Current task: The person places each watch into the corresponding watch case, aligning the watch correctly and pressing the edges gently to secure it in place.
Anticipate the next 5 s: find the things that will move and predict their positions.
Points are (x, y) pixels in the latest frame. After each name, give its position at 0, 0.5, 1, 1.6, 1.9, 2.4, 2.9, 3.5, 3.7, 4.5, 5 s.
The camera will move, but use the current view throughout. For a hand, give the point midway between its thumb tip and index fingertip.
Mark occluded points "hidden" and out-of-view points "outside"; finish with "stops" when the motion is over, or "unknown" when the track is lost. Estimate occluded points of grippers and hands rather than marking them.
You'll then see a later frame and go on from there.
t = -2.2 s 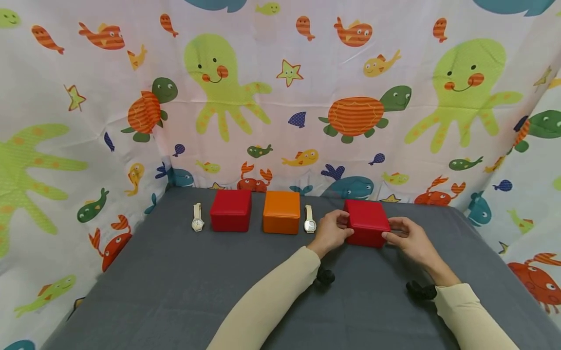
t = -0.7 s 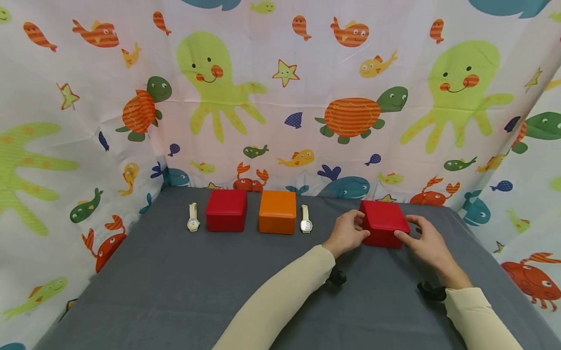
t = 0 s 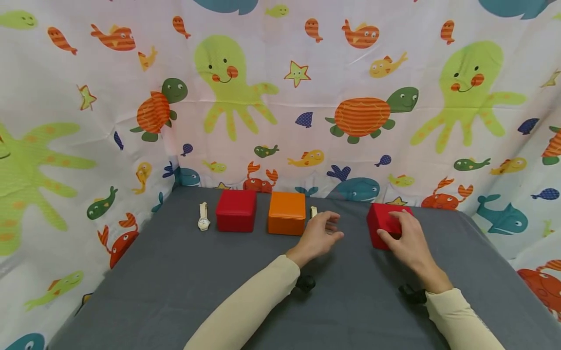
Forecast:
left hand: (343, 225) (317, 224) (296, 222) (277, 219) (275, 214) (277, 213) (277, 211) (279, 222) stops
right hand: (385, 222) (352, 218) (321, 216) (301, 215) (302, 214) (302, 215) (301, 213) (304, 223) (303, 224) (303, 218) (298, 223)

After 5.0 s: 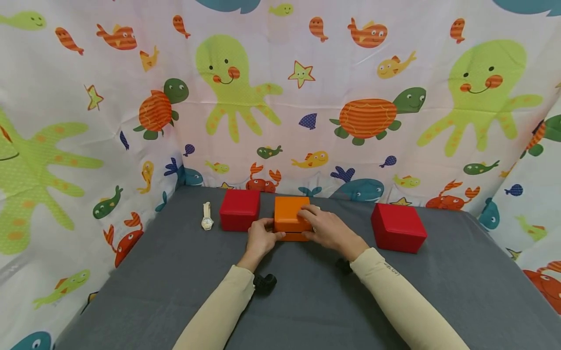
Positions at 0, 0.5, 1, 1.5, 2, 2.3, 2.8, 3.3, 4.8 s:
left hand: (282, 225) (282, 225) (282, 225) (282, 226) (282, 225) (282, 225) (282, 225) (282, 224) (296, 219)
right hand: (301, 224) (305, 225) (306, 211) (306, 201) (306, 187) (306, 181) (306, 179) (312, 185) (321, 216)

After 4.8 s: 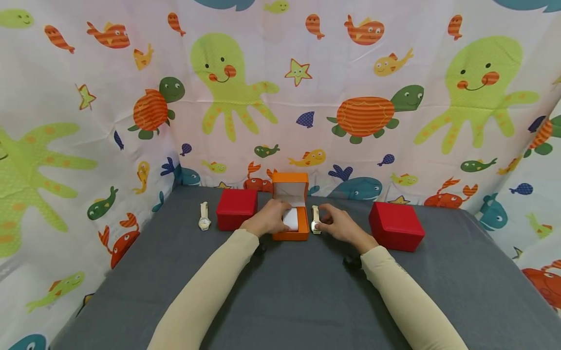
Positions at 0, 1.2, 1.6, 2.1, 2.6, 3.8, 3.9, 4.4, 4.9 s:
cream watch with squarish gold face: (316, 226) (315, 227) (315, 225) (315, 223) (311, 229) (311, 218) (312, 217) (311, 215) (311, 224)
white watch cushion: (291, 219) (289, 216) (293, 220) (299, 227) (299, 226) (301, 221) (300, 221) (300, 217) (299, 224)
right hand: (319, 216) (317, 220) (317, 219) (319, 216) (314, 223) (313, 220) (314, 220) (315, 218) (315, 226)

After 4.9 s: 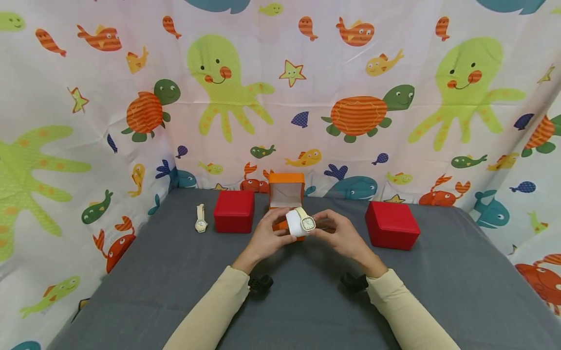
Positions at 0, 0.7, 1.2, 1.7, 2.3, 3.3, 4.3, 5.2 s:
cream watch with squarish gold face: (308, 223) (311, 232) (306, 233) (305, 232) (304, 231) (307, 226) (303, 225) (283, 214)
white watch cushion: (296, 223) (301, 228) (305, 230) (304, 228) (303, 229) (305, 232) (301, 230) (282, 219)
left hand: (296, 221) (299, 225) (303, 228) (302, 228) (302, 228) (305, 230) (301, 228) (281, 216)
right hand: (312, 225) (313, 227) (310, 229) (308, 227) (306, 232) (310, 225) (307, 229) (286, 217)

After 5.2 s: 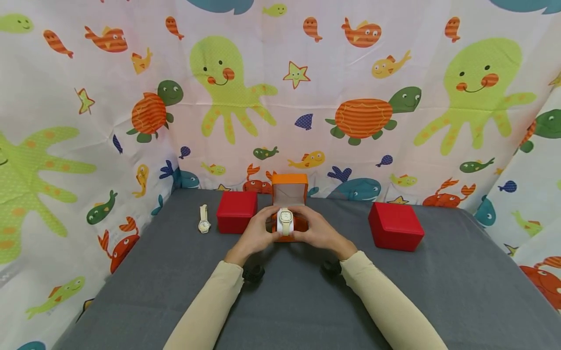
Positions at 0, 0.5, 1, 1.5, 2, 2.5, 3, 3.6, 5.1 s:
orange watch box: (289, 206) (289, 206) (289, 206) (289, 206) (289, 206) (289, 206) (289, 206) (290, 212) (291, 218)
right hand: (289, 220) (288, 215) (291, 215) (292, 214) (294, 214) (295, 218) (302, 206) (299, 179) (303, 213)

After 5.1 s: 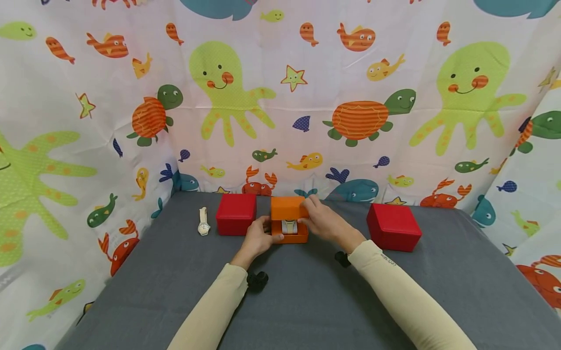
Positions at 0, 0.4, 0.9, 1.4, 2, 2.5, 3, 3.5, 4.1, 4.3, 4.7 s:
orange watch box: (289, 220) (289, 221) (289, 221) (289, 221) (290, 221) (290, 220) (304, 218) (316, 215) stops
left hand: (280, 226) (279, 225) (279, 225) (280, 226) (279, 223) (279, 222) (291, 217) (304, 215) (307, 214) (308, 214) (301, 221)
right hand: (302, 214) (302, 223) (302, 225) (303, 224) (305, 221) (305, 220) (317, 218) (331, 216) (333, 215) stops

